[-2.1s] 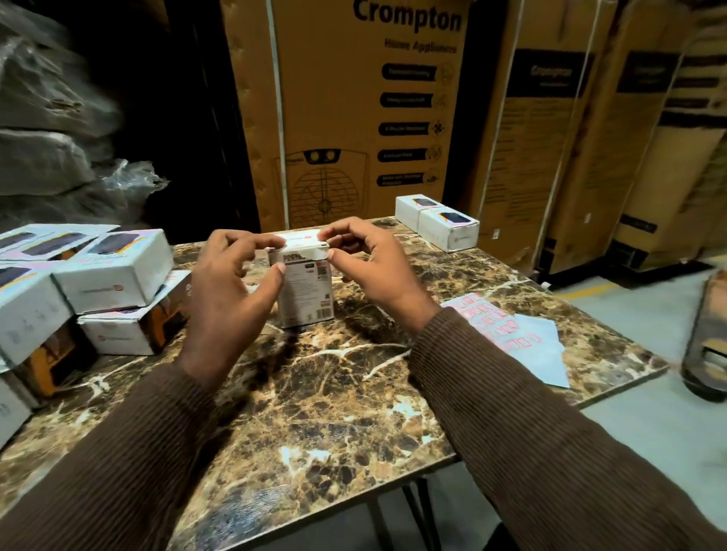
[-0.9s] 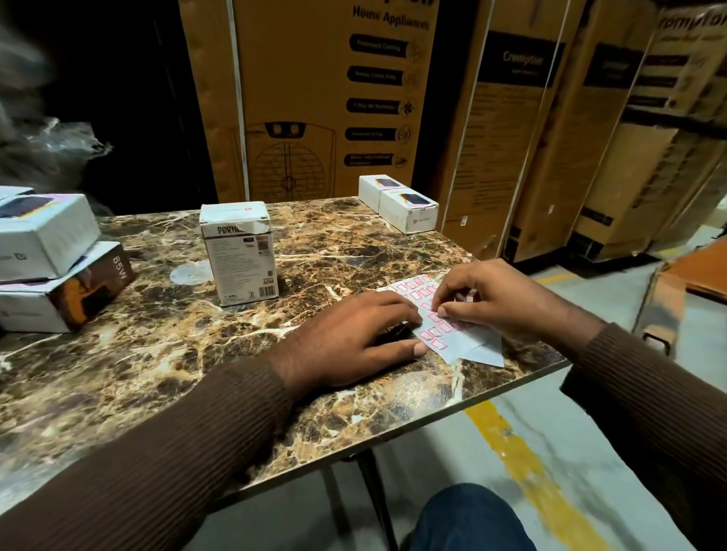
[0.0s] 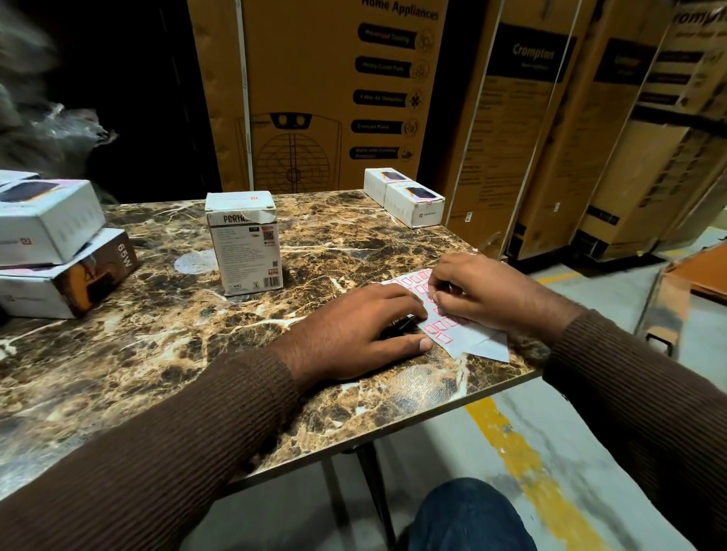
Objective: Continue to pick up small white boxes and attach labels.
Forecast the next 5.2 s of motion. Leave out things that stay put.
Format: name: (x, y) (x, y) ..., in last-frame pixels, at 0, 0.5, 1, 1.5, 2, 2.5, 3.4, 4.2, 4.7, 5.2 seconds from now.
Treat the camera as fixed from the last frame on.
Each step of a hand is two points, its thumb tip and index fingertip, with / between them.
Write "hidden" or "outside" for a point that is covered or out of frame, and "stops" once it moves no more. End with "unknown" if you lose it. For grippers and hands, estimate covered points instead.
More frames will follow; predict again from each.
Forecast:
small red-bordered label: (433, 293) (435, 285) (436, 274) (402, 236) (246, 198) (242, 201) (237, 214) stops
left hand: (430, 336)/(424, 313) (431, 338)/(424, 314) (430, 334)/(424, 309) (356, 250)/(355, 233) (234, 223)/(234, 198) (231, 216)/(231, 200) stops
right hand: (431, 297)/(434, 296) (435, 279)/(438, 289) (435, 266)/(436, 277) (399, 237)/(401, 247) (250, 191)/(254, 193) (248, 199)/(256, 196) (239, 212)/(254, 205) (244, 213)/(251, 206) stops

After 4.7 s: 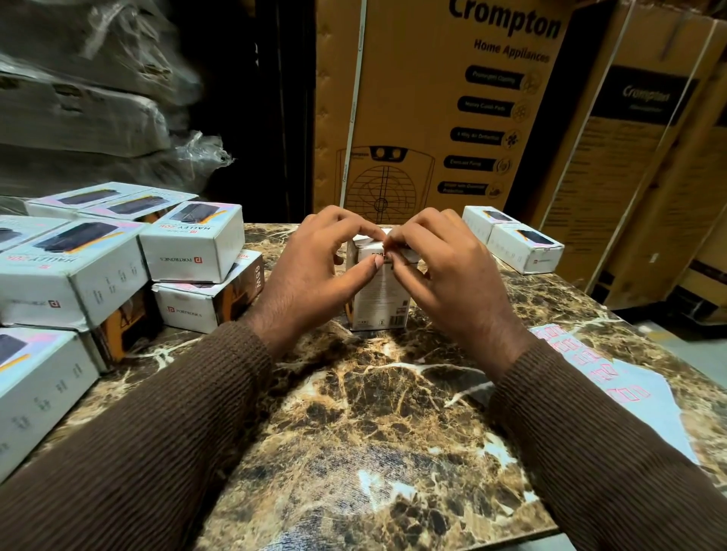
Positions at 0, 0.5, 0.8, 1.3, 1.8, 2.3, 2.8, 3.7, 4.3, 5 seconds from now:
small white charger box: (379, 285) (380, 285) (380, 284) (379, 282) (382, 282) (383, 277) (385, 274) (385, 259) (386, 273) (386, 272)
left hand: (380, 254)/(379, 235) (380, 255)/(379, 234) (380, 257)/(379, 234) (378, 259)/(365, 226) (372, 265)/(365, 234) (363, 269)/(364, 224) (353, 263)/(355, 258) (359, 259)/(346, 242) (365, 263)/(359, 229) (539, 394)/(539, 354)
right hand: (395, 252)/(398, 240) (392, 248)/(395, 241) (396, 243)/(396, 237) (394, 248)/(391, 242) (408, 247)/(396, 236) (421, 249)/(429, 239) (418, 254)/(411, 232) (424, 254)/(432, 240) (425, 254)/(422, 233) (590, 291)/(579, 286)

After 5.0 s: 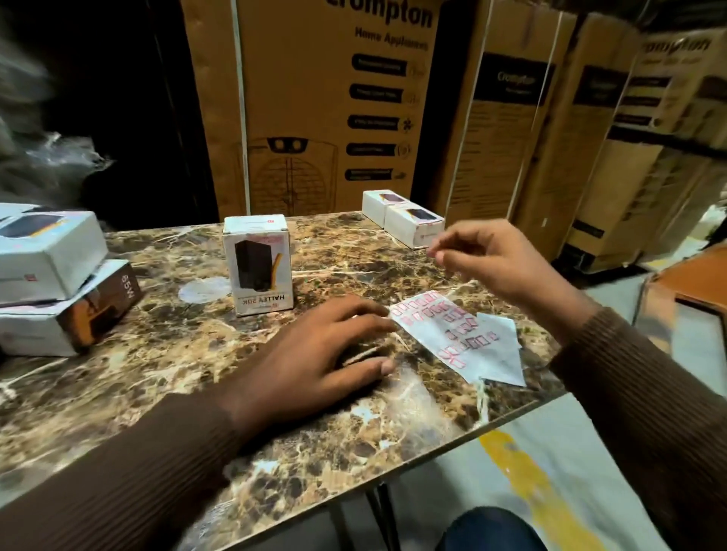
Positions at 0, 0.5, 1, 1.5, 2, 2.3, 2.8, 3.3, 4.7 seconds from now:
small red-bordered label: hidden hidden (417, 309) (424, 304) (374, 261) (276, 228) (262, 229) (258, 232) (254, 234)
left hand: (391, 354)/(397, 319) (417, 342)/(410, 317) (417, 344)/(409, 315) (415, 343)/(408, 314) (333, 261)/(337, 253) (228, 231)/(227, 199) (235, 234)/(231, 226) stops
right hand: (440, 257)/(431, 254) (418, 311)/(412, 310) (417, 302)/(422, 308) (425, 294)/(430, 303) (375, 249)/(379, 259) (285, 218)/(281, 226) (269, 218)/(269, 222) (268, 222)/(271, 220) (263, 235)/(266, 230)

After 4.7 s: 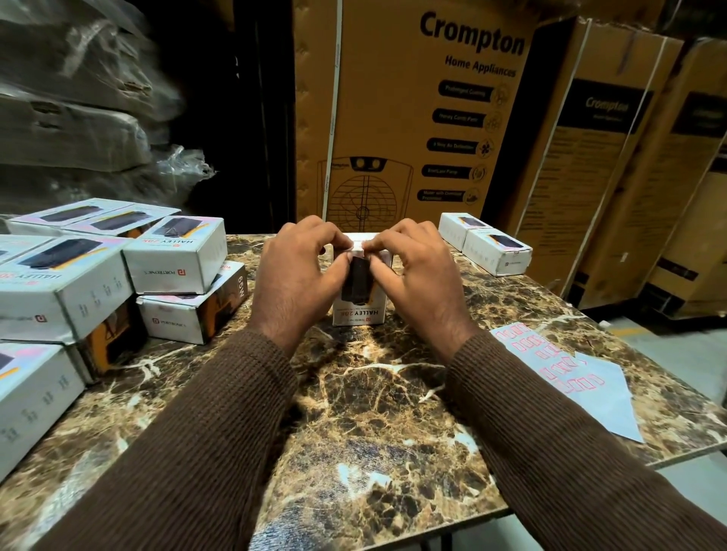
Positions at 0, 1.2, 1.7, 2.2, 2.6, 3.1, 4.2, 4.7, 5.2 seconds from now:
small white charger box: (359, 283) (360, 283) (360, 282) (360, 278) (373, 301) (366, 309) (367, 289) (490, 270) (552, 282)
left hand: (352, 248)/(347, 245) (351, 250)/(346, 246) (343, 253)/(344, 231) (347, 266)/(329, 273) (354, 268)/(343, 290) (345, 242)/(351, 248) (343, 244)/(347, 268) (485, 247)/(487, 256) (559, 262)/(557, 279)
right hand: (373, 253)/(374, 248) (379, 253)/(373, 250) (383, 250)/(384, 240) (378, 269)/(395, 277) (382, 271)/(383, 269) (355, 301)/(366, 296) (383, 262)/(384, 251) (526, 234)/(514, 237) (591, 253)/(565, 268)

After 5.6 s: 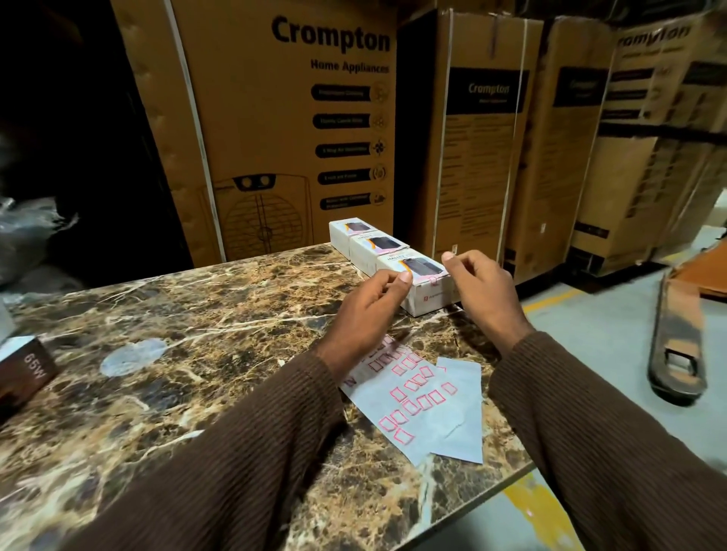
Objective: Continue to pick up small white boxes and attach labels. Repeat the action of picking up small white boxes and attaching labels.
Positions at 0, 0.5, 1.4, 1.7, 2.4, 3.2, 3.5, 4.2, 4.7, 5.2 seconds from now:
small white charger box: outside outside outside outside (91, 318) (164, 363) (180, 372) (192, 342) (175, 337) (168, 339)
left hand: (403, 272)/(412, 285) (407, 273)/(416, 288) outside outside outside (148, 312)/(166, 319) (122, 334)/(118, 354) (128, 336)/(121, 325) (128, 342)/(95, 301) (132, 335)/(132, 301)
right hand: (451, 250)/(449, 269) (449, 253)/(446, 268) outside outside (70, 284)/(54, 282) (106, 395)/(101, 367) (214, 344)/(184, 335) (188, 316)/(200, 281) (175, 322)/(170, 284) (192, 276)/(175, 286)

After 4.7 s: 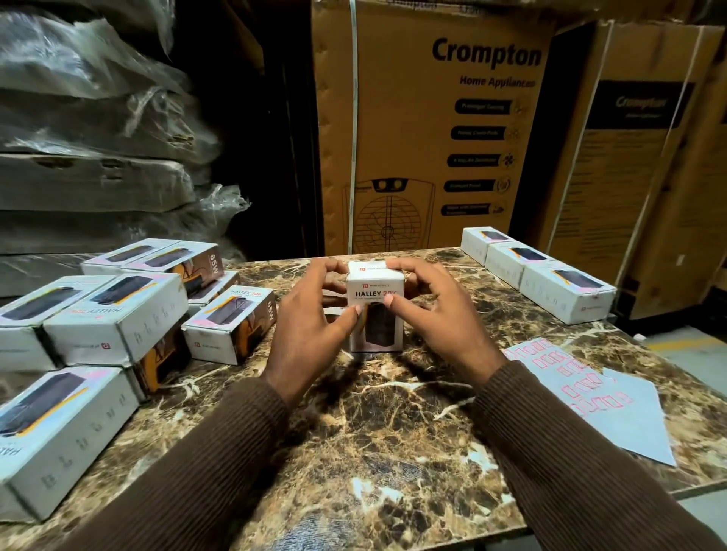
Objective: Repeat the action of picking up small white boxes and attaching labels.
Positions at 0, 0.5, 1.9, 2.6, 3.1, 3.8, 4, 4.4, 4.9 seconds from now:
small red-bordered label: hidden hidden hidden hidden hidden (573, 376) (573, 374) (547, 346) (394, 280)
left hand: (358, 304)/(346, 270) (373, 299)/(372, 274) (358, 289)/(351, 269) (516, 410)/(521, 378) (561, 415)/(554, 391) (561, 416)/(555, 389) (558, 411)/(552, 377) (501, 353)/(499, 337) (360, 300)/(358, 274)
right hand: (392, 295)/(391, 265) (417, 261)/(397, 267) (401, 284)/(398, 277) (591, 364)/(573, 361) (568, 384)/(560, 380) (575, 366)/(579, 373) (576, 367)/(579, 373) (547, 343)/(549, 351) (399, 273)/(395, 281)

